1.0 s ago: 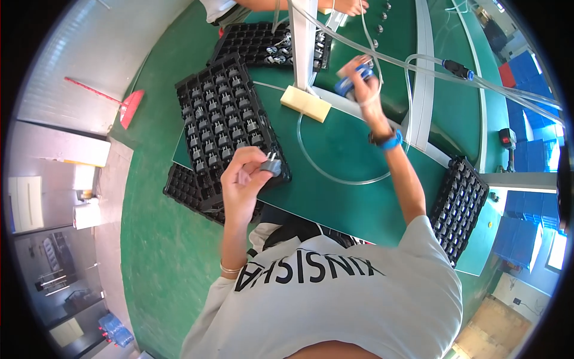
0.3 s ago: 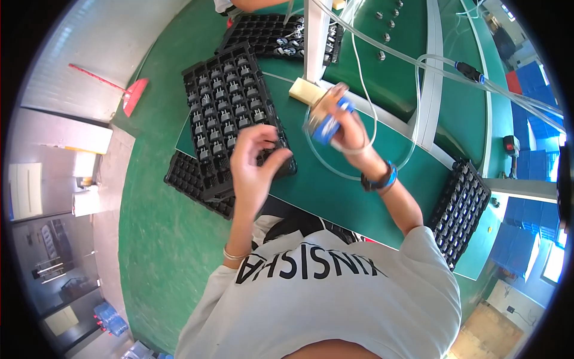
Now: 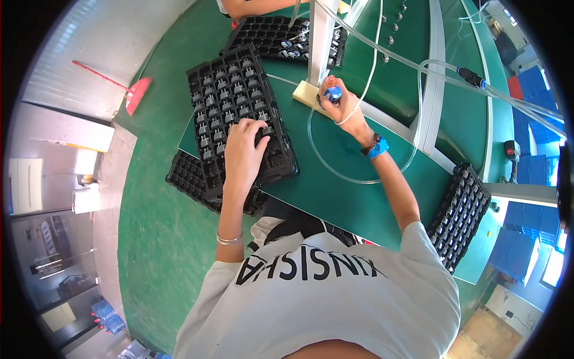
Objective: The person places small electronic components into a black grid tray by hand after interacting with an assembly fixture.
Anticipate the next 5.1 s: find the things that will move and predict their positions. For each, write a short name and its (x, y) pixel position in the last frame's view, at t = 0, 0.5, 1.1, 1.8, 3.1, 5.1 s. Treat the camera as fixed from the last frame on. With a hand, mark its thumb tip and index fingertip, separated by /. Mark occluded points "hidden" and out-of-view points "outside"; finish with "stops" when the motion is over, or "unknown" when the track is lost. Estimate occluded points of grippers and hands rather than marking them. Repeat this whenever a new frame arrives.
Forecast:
blue and copper handheld tester: (332, 93) (328, 91) (389, 66) (316, 129) (328, 91) (335, 94)
small grey plug component: (319, 111) (326, 102) (390, 53) (392, 32) stops
small grey plug component: (265, 131) (267, 132) (261, 153) (299, 152) (325, 101) (394, 34)
left hand: (265, 137)/(262, 125) (261, 136)/(260, 127) (253, 155)/(255, 144) (295, 160)/(292, 144) (247, 139)/(245, 131) (235, 150)/(231, 138)
right hand: (323, 99)/(327, 88) (315, 106)/(330, 82) (381, 63)/(389, 57) (316, 120)/(298, 125) (317, 106)/(329, 82) (325, 97)/(330, 87)

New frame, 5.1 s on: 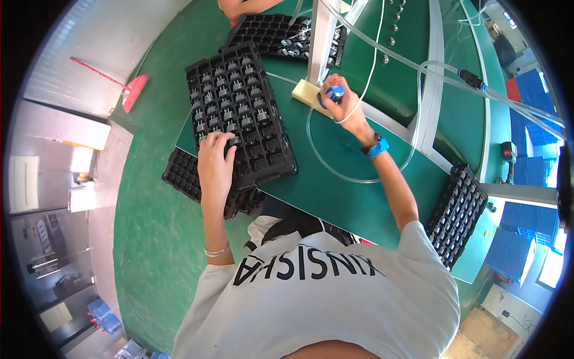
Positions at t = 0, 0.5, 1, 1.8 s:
blue and copper handheld tester: (334, 92) (326, 89) (383, 66) (315, 131)
small grey plug component: hidden (324, 99) (388, 53) (385, 62)
small grey plug component: (232, 142) (231, 137) (246, 152) (299, 154)
left hand: (233, 147)/(230, 135) (227, 142)/(226, 135) (238, 155)/(239, 143) (295, 163)/(292, 144)
right hand: (324, 95)/(329, 85) (315, 104)/(328, 79) (373, 62)/(384, 60) (314, 122)/(297, 122)

